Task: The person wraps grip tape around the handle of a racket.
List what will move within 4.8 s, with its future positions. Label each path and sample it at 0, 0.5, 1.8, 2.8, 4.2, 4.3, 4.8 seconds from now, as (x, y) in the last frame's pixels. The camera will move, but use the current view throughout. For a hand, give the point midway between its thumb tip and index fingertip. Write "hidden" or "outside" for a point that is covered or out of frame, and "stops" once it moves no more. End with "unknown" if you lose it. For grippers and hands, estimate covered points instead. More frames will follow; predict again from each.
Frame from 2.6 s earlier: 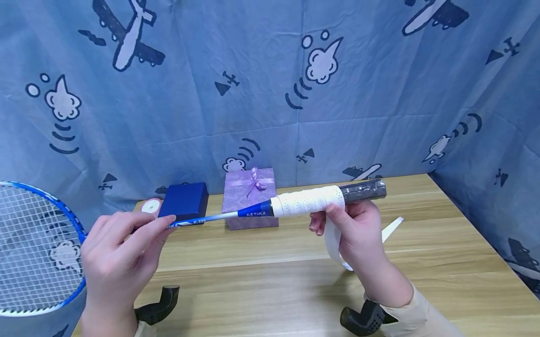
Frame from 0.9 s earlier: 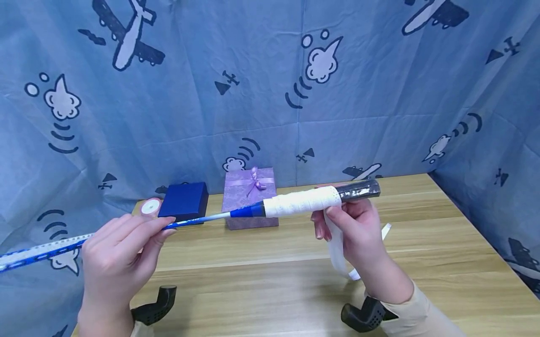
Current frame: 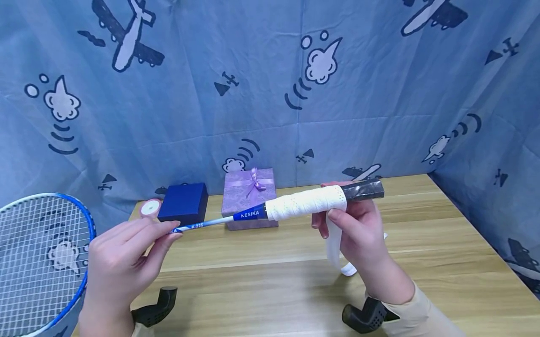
blue and white badminton racket: (200, 225) (195, 219) (197, 224) (192, 223) (195, 216) (197, 213) (201, 218)
white grip tape: (316, 200) (311, 200) (312, 198) (310, 200) (311, 192) (311, 188) (313, 186)
left hand: (187, 230) (178, 223) (186, 228) (184, 227) (195, 222) (197, 219) (201, 224)
right hand: (335, 199) (332, 206) (332, 192) (333, 201) (335, 189) (338, 187) (336, 177)

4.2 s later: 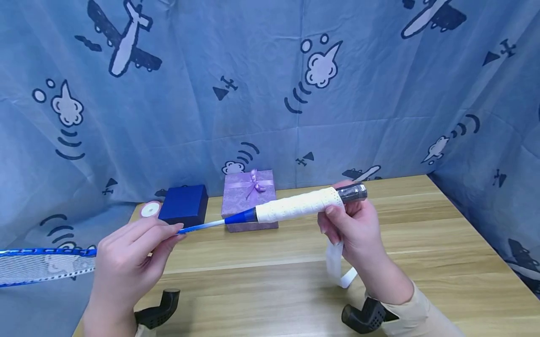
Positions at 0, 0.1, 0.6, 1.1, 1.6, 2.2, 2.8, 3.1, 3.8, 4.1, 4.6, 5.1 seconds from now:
blue and white badminton racket: (192, 228) (194, 225) (198, 230) (187, 241) (186, 238) (199, 229) (201, 227) (206, 225) (212, 220) (210, 220) stops
white grip tape: (310, 202) (310, 197) (312, 195) (308, 208) (309, 206) (321, 200) (326, 200) (331, 199) (336, 195) (333, 195) (330, 197) (336, 199)
left hand: (193, 233) (194, 230) (198, 236) (189, 247) (191, 243) (178, 233) (170, 230) (172, 229) (180, 224) stops
right hand: (334, 199) (337, 197) (336, 186) (334, 203) (334, 199) (349, 198) (361, 187) (359, 189) (362, 189) (357, 190) (355, 191) (363, 194)

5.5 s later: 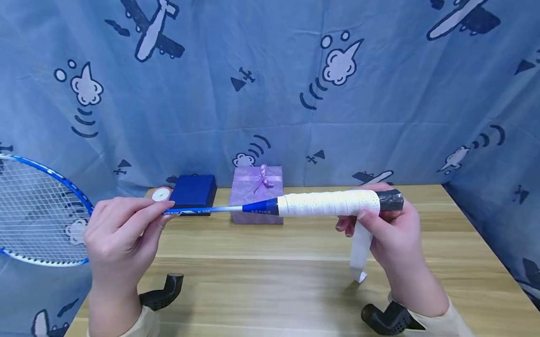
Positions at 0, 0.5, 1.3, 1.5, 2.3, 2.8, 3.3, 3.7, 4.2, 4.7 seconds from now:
left hand: (180, 207) (182, 212) (182, 214) (185, 213) (192, 221) (194, 223) (198, 217) stops
right hand: (365, 201) (371, 207) (372, 203) (373, 197) (377, 203) (378, 203) (377, 207) (371, 211) stops

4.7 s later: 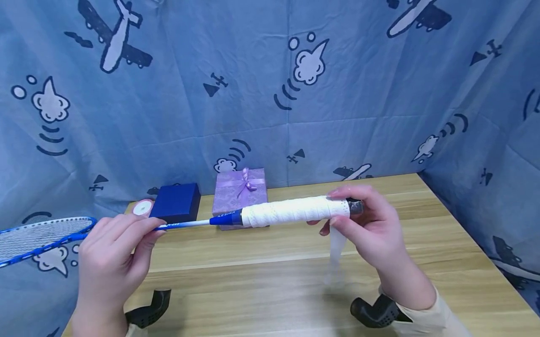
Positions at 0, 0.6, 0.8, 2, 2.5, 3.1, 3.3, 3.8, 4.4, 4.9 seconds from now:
blue and white badminton racket: (177, 226) (177, 230) (176, 229) (174, 228) (174, 227) (170, 229) (171, 229) (170, 233) stops
left hand: (172, 227) (177, 231) (175, 231) (180, 229) (181, 227) (179, 230) (182, 231) stops

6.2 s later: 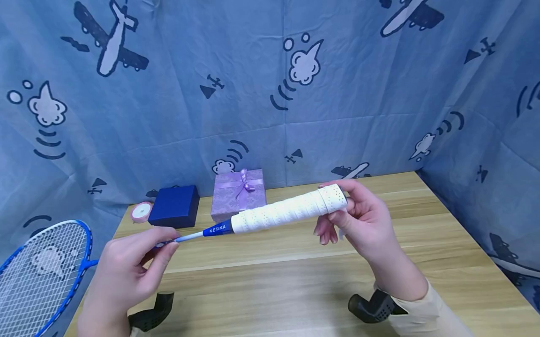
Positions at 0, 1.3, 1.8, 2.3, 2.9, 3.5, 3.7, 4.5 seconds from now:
white grip tape: (294, 208) (292, 211) (291, 207) (290, 205) (286, 206) (283, 207) stops
left hand: (188, 243) (190, 241) (192, 243) (191, 235) (196, 236) (193, 240) stops

